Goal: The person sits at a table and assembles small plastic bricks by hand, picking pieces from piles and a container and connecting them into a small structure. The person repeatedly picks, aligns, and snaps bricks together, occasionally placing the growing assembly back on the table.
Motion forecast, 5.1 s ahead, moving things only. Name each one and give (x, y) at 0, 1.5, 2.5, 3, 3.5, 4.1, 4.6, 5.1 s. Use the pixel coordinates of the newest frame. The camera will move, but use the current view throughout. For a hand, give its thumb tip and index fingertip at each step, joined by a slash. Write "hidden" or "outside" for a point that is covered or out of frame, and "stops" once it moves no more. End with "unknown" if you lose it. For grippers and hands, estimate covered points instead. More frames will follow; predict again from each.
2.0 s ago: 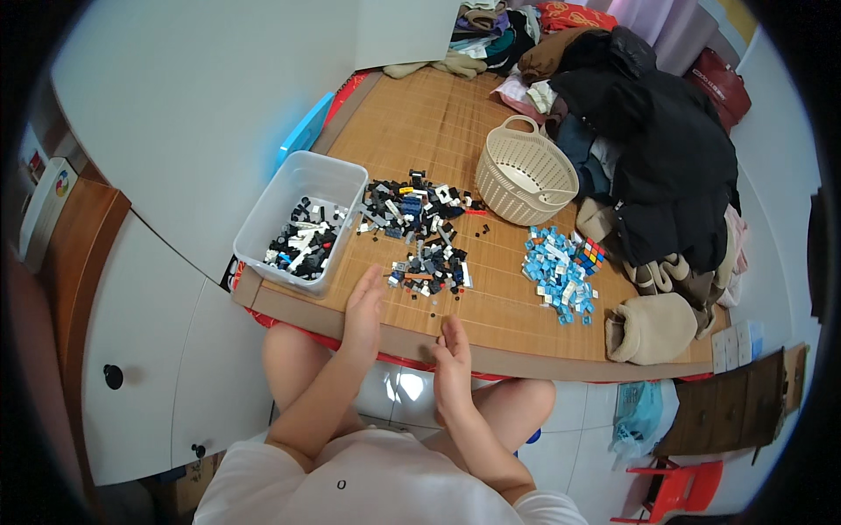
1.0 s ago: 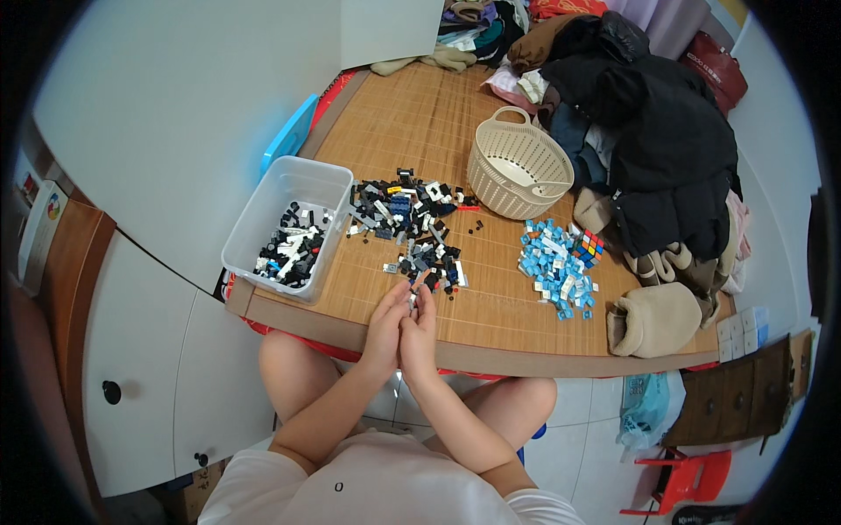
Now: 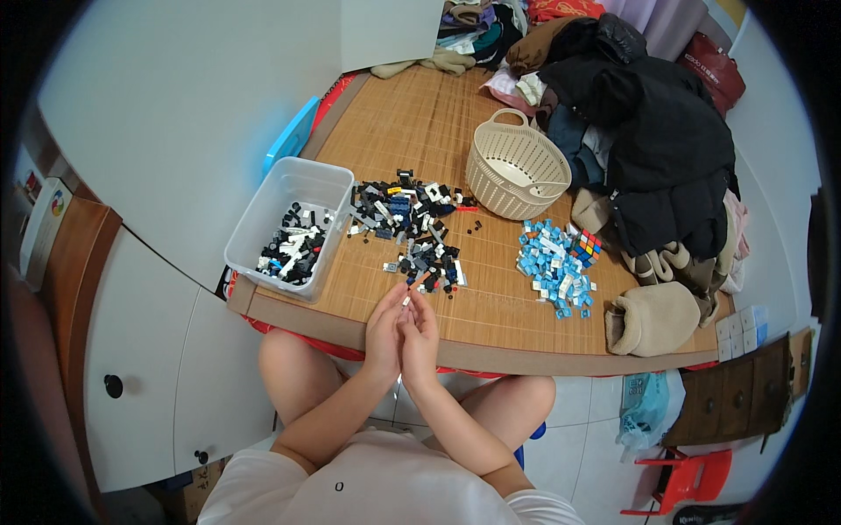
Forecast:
handful of black, white and grey bricks: (406, 302) (405, 299) (389, 288) (295, 250) hidden hidden hidden hidden
left hand: (400, 305)/(404, 287) (397, 296)/(401, 278) (368, 297)/(379, 266) (267, 268)/(280, 232) (258, 266)/(268, 230) (276, 269)/(270, 236) (347, 291)/(348, 259) (404, 310)/(401, 291)
right hand: (403, 317)/(412, 291) (400, 313)/(408, 284) (392, 317)/(404, 273) (307, 284)/(310, 232) (304, 279)/(311, 230) (306, 287)/(321, 226) (379, 296)/(391, 261) (446, 312)/(461, 283)

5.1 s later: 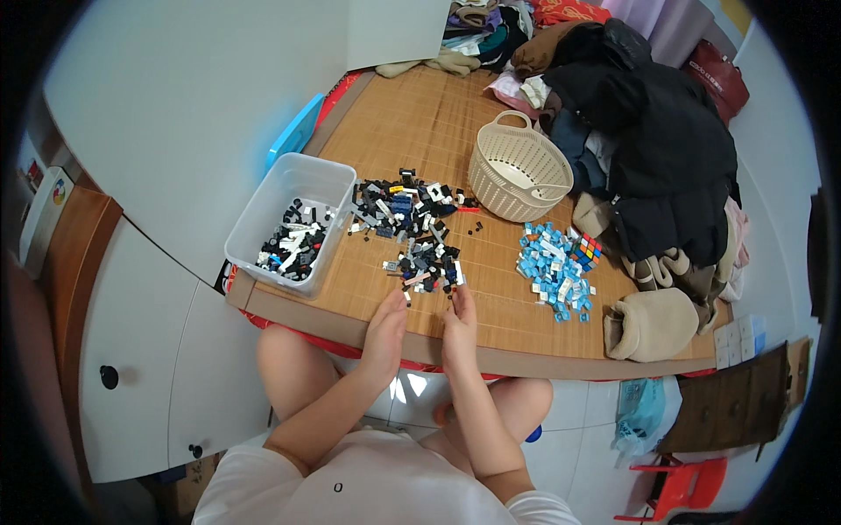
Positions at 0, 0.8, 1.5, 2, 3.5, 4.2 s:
handful of mostly black bricks: (430, 287) (425, 291) (426, 296) (427, 295) (292, 262) hidden
left hand: (402, 309)/(399, 291) (418, 301)/(420, 283) (419, 306)/(420, 287) (418, 308)/(423, 289) (277, 289)/(276, 250) (393, 302)/(393, 282)
right hand: (444, 312)/(460, 283) (419, 308)/(430, 281) (422, 313)/(434, 288) (424, 317)/(433, 288) (295, 284)/(306, 240) (438, 316)/(453, 288)

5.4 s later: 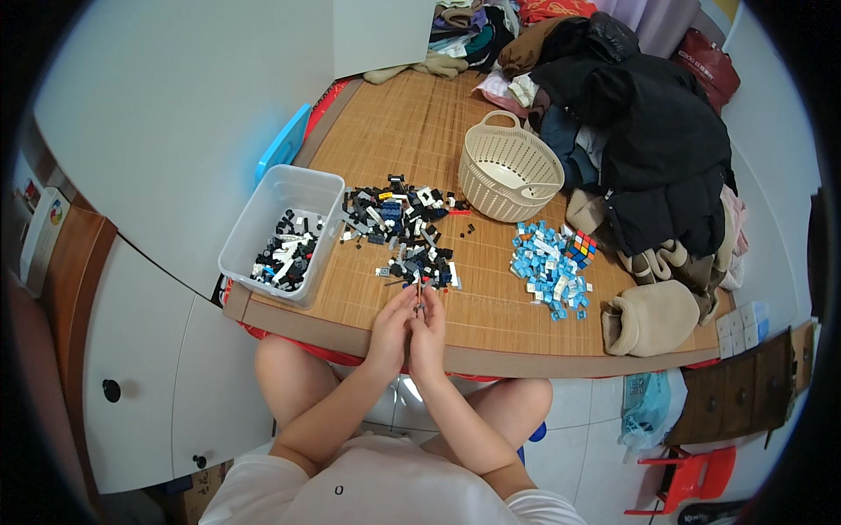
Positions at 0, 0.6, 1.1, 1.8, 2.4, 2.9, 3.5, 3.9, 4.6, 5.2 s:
handful of small mixed bricks: (419, 302) (420, 309) (423, 309) (334, 299) (280, 272) hidden hidden hidden hidden hidden
handful of white and grey bricks: hidden hidden hidden hidden hidden hidden hidden (440, 281) (424, 303) (420, 307)
left hand: (413, 304)/(415, 288) (413, 312)/(416, 294) (412, 315)/(416, 292) (316, 308)/(323, 274) (260, 281)/(266, 248) (263, 282)/(265, 249) (372, 310)/(377, 285) (398, 316)/(397, 297) (402, 310)/(402, 290) (414, 314)/(416, 296)
right hand: (413, 313)/(428, 286) (414, 321)/(424, 293) (418, 325)/(429, 291) (335, 313)/(341, 269) (280, 290)/(282, 243) (289, 293)/(292, 244) (421, 313)/(432, 282) (451, 294)/(463, 269) (437, 321)/(444, 290) (412, 323)/(425, 294)

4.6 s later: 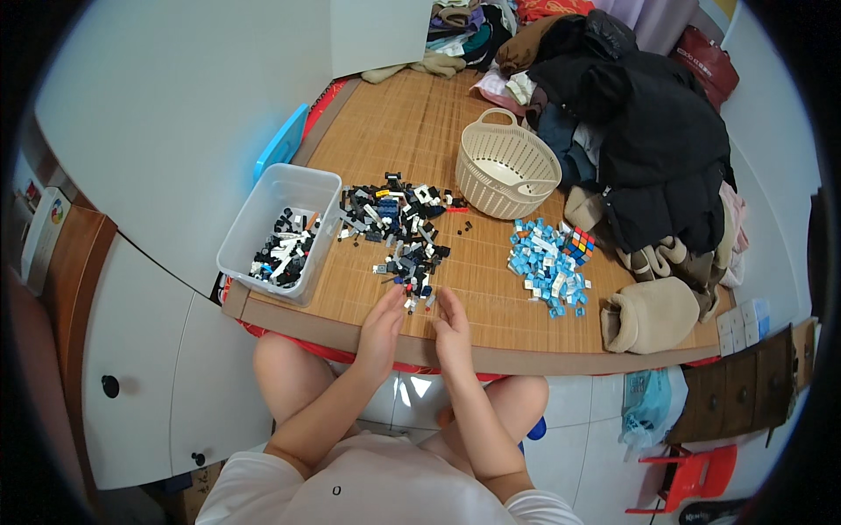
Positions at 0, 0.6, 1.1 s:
right hand: (434, 318)/(442, 288) (410, 321)/(422, 292) (411, 317)/(423, 290)

